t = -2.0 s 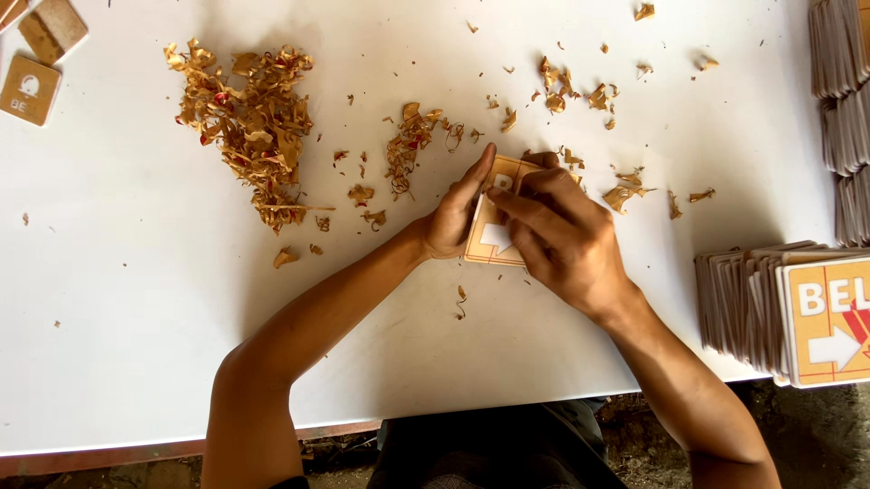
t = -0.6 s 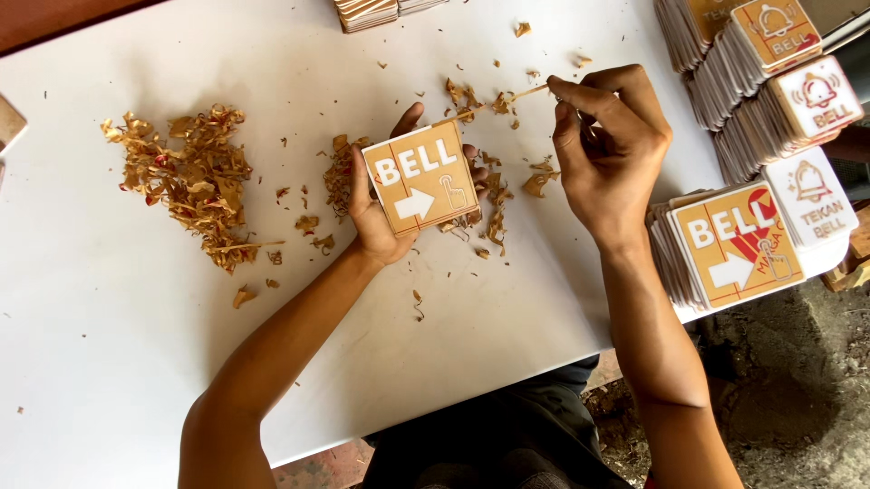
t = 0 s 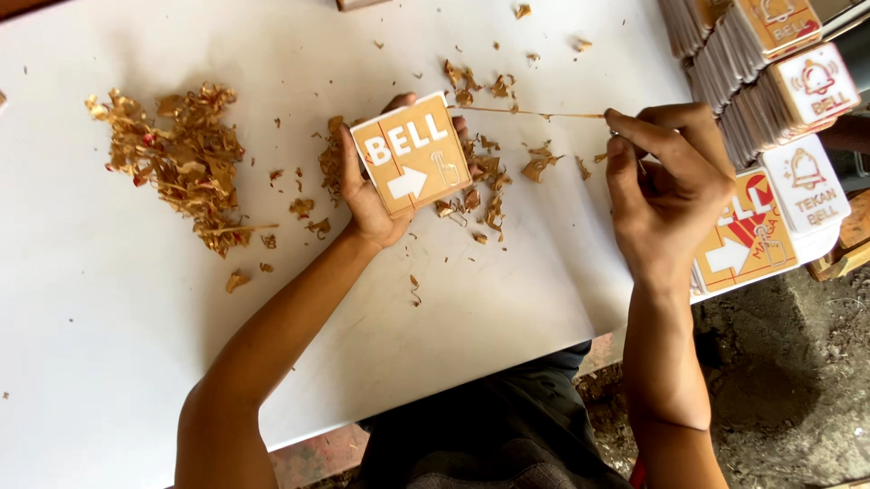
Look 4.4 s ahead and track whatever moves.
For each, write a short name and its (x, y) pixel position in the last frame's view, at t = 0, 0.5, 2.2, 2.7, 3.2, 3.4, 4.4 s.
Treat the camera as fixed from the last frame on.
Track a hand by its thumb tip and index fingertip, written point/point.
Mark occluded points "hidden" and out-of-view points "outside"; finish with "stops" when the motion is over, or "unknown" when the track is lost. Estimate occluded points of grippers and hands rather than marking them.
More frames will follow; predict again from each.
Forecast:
large BELL sign with arrow: (412, 155) (392, 146) (391, 149) (396, 150) (421, 179) (421, 183) (732, 225)
long thin strip of brown masking paper: (530, 113) (539, 172) hidden hidden hidden hidden hidden
left hand: (343, 129)/(415, 98) (318, 133)/(384, 93) (328, 154)/(386, 95) (331, 147)/(397, 97) (350, 155)/(416, 117) (397, 170)/(411, 125) (437, 249)/(456, 158)
right hand: (618, 130)/(610, 117) (624, 212)/(625, 200) unknown

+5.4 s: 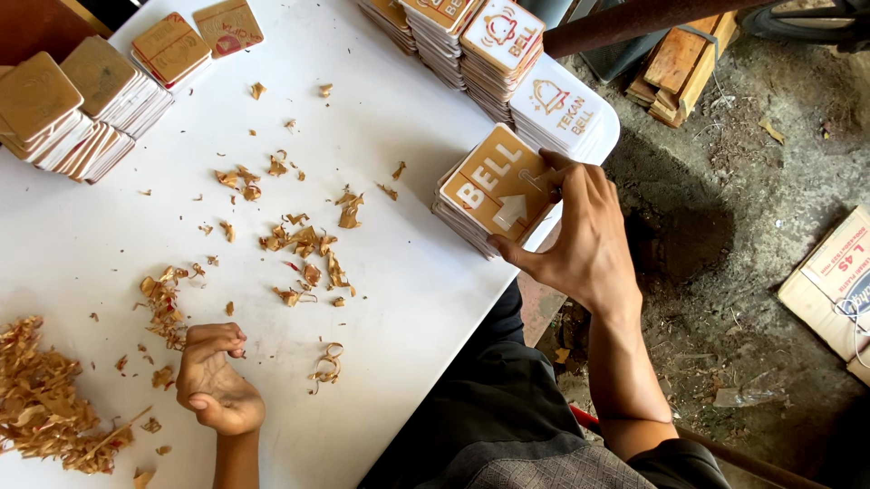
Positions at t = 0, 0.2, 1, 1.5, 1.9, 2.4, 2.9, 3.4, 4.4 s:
small brown sign with bell icon: (170, 48) (170, 48) (170, 48) (170, 48) (164, 50) (158, 50) (104, 105) (143, 270) (169, 299)
small metal picking tool: hidden hidden (202, 135) (180, 9) (173, 18) (157, 4) (122, 45) (174, 225) (194, 252)
left hand: (193, 397)/(235, 349) (196, 394)/(238, 346) (130, 330)/(194, 298) (151, 305)/(224, 290) (126, 309)/(203, 301) (123, 311)/(199, 302) (142, 310)/(215, 290) (205, 295)/(179, 256) (172, 294)/(206, 257)
right hand: (494, 244)/(545, 161) (494, 250)/(556, 173) (217, 160)/(214, 158) (190, 30)/(183, 21) (165, 56)/(182, 20) (163, 58)/(167, 10) (115, 88)/(90, 47) (130, 262)/(144, 237) (164, 296)/(174, 285)

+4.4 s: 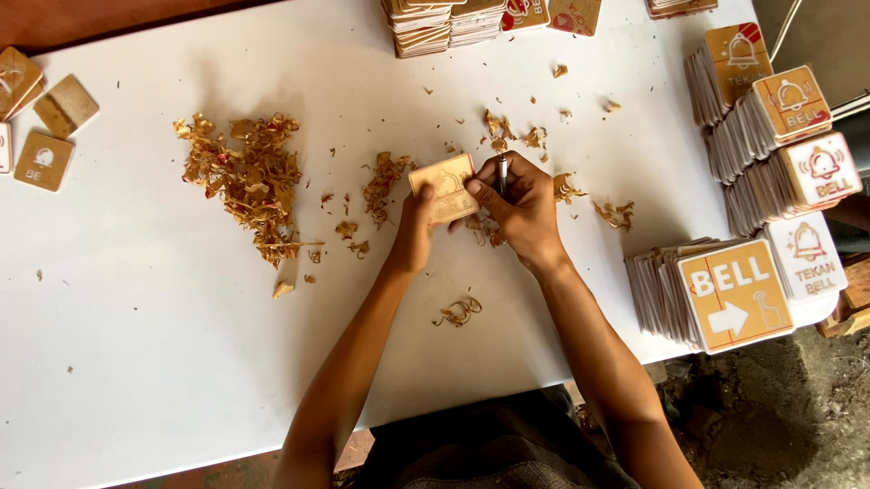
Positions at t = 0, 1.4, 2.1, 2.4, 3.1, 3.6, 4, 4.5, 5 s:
left hand: (434, 184)/(453, 170) (399, 165)/(446, 155) (400, 166)/(452, 154) (410, 169)/(461, 164) (411, 167)/(465, 164) (409, 170)/(459, 166) (410, 169)/(461, 166) (409, 169)/(457, 161) (402, 165)/(447, 151)
right hand: (456, 187)/(468, 184) (476, 201)/(463, 195) (474, 203)/(460, 195) (472, 201)/(457, 196) (473, 206)/(457, 202) (471, 205)/(457, 200) (472, 207)/(455, 199) (486, 193)/(466, 176) (474, 206)/(455, 190)

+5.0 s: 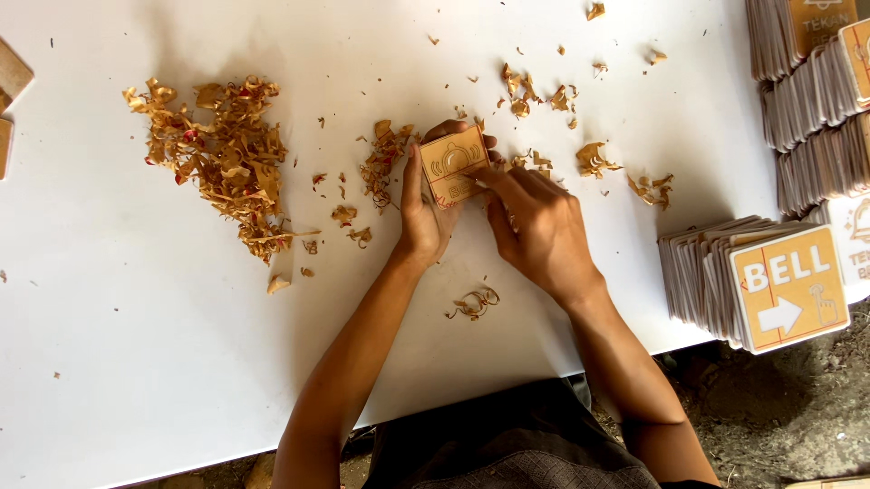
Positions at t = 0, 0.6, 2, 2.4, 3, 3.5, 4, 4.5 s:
small brown sign with bell icon: (455, 166) (454, 167) (446, 168) (451, 168) (439, 161) (438, 162) (451, 165) (453, 169)
left hand: (407, 145)/(460, 124) (404, 149)/(455, 133) (396, 150)/(449, 133) (399, 147)/(458, 130) (386, 150)/(436, 122) (388, 150)/(440, 118) (400, 146)/(453, 120) (453, 176)/(451, 131)
right hand: (495, 194)/(473, 176) (480, 204)/(462, 196) (473, 202)/(450, 185) (504, 187)/(480, 164) (515, 206)/(483, 190) (532, 215)/(502, 205) (525, 189)/(535, 167) (537, 178)/(541, 149)

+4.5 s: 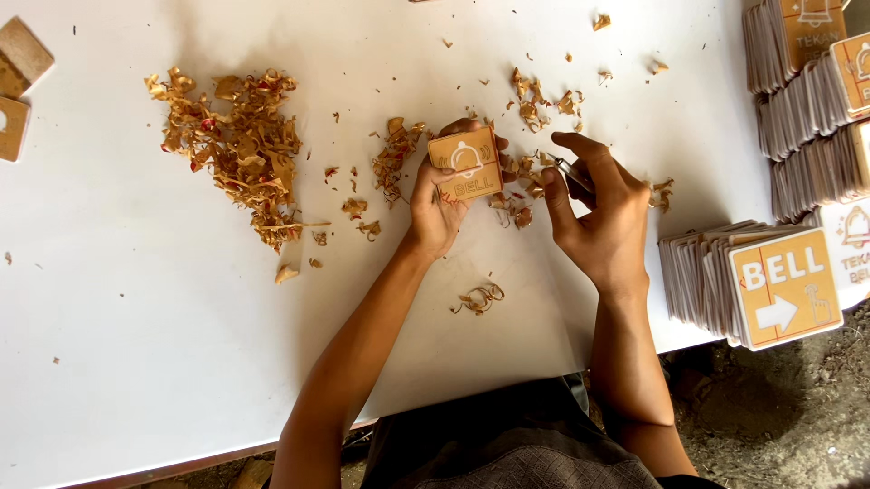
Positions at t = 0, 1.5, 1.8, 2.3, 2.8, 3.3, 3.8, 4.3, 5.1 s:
small brown sign with bell icon: (465, 164) (471, 179) (471, 180) (474, 183) stops
small metal picking tool: (572, 175) (529, 219) (529, 223) (530, 219) (509, 195) (501, 190) (528, 184) (528, 186) hidden
left hand: (465, 171)/(464, 127) (432, 157)/(485, 143) (435, 158)/(485, 146) (441, 159)/(490, 149) (443, 154)/(492, 142) (463, 167)/(506, 152) (438, 156)/(491, 137) (442, 154)/(497, 151) (446, 152)/(500, 152)
right hand: (547, 173)/(552, 144) (511, 195)/(491, 189) (510, 197)/(492, 197) (508, 198)/(489, 194) (492, 193)/(492, 184) (499, 194)/(496, 187) (511, 189)/(511, 177) (496, 193)/(485, 188) (491, 192)/(480, 186)

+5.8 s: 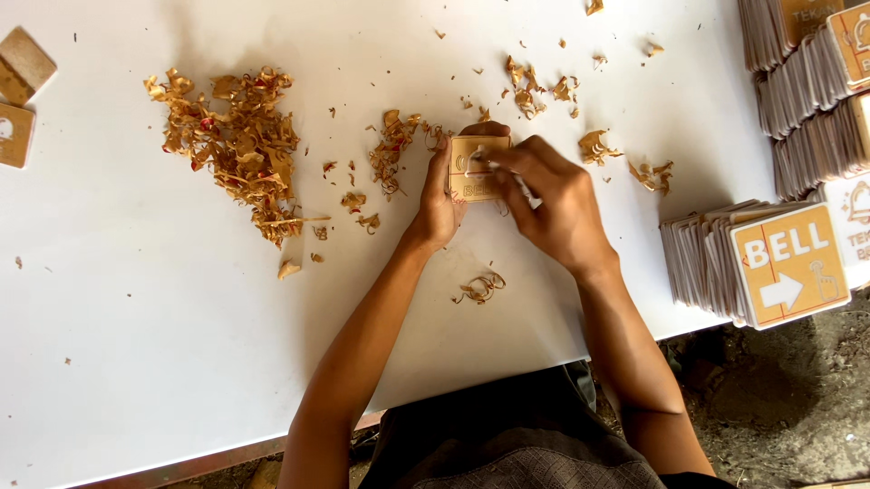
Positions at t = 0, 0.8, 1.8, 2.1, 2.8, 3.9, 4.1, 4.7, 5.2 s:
small brown sign with bell icon: (478, 168) (478, 171) (462, 158) stops
left hand: (441, 140)/(494, 124) (440, 138)/(498, 131) (422, 134)/(472, 112) (423, 139)/(472, 117) (421, 140)/(469, 120) (428, 141)/(485, 120) stops
right hand: (499, 170)/(483, 154) (487, 175)/(473, 170) (518, 166)/(501, 158) (518, 166)/(502, 159) (516, 167)/(499, 160) (518, 168)/(504, 161) (521, 166)/(508, 162) (519, 164)/(506, 158) (518, 165)/(500, 151)

